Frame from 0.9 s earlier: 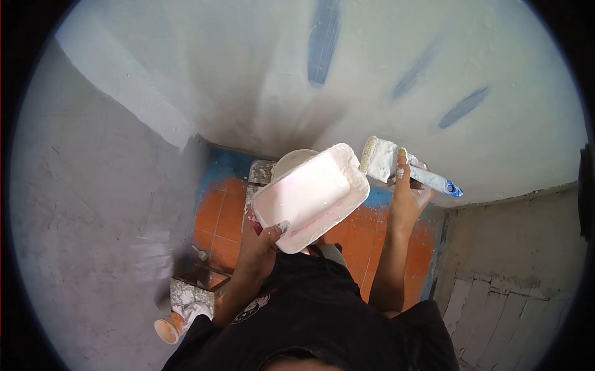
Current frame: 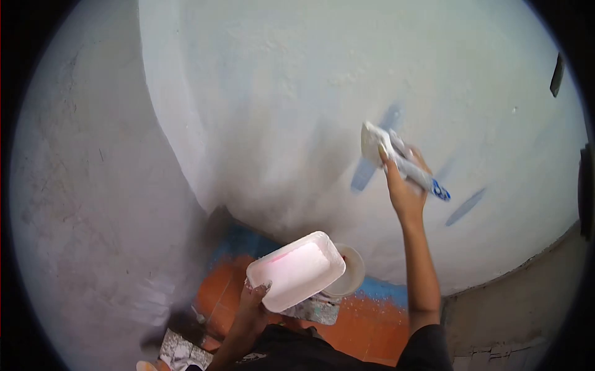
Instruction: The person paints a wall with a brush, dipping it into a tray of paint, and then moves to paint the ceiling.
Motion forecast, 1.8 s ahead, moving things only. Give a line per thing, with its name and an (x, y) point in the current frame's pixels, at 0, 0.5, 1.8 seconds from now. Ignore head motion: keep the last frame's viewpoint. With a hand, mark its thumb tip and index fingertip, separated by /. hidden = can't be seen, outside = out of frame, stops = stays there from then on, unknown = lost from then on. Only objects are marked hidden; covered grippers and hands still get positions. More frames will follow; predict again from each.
paintbrush with blue handle tip: (400, 160) (328, 17) (296, 10)
white rectangular paint tray: (296, 271) (263, 248) (220, 246)
left hand: (266, 287)/(269, 268) (232, 258)/(238, 241) (192, 260)/(200, 247)
right hand: (383, 157)/(389, 146) (338, 17)/(324, 6) (295, 14)/(291, 1)

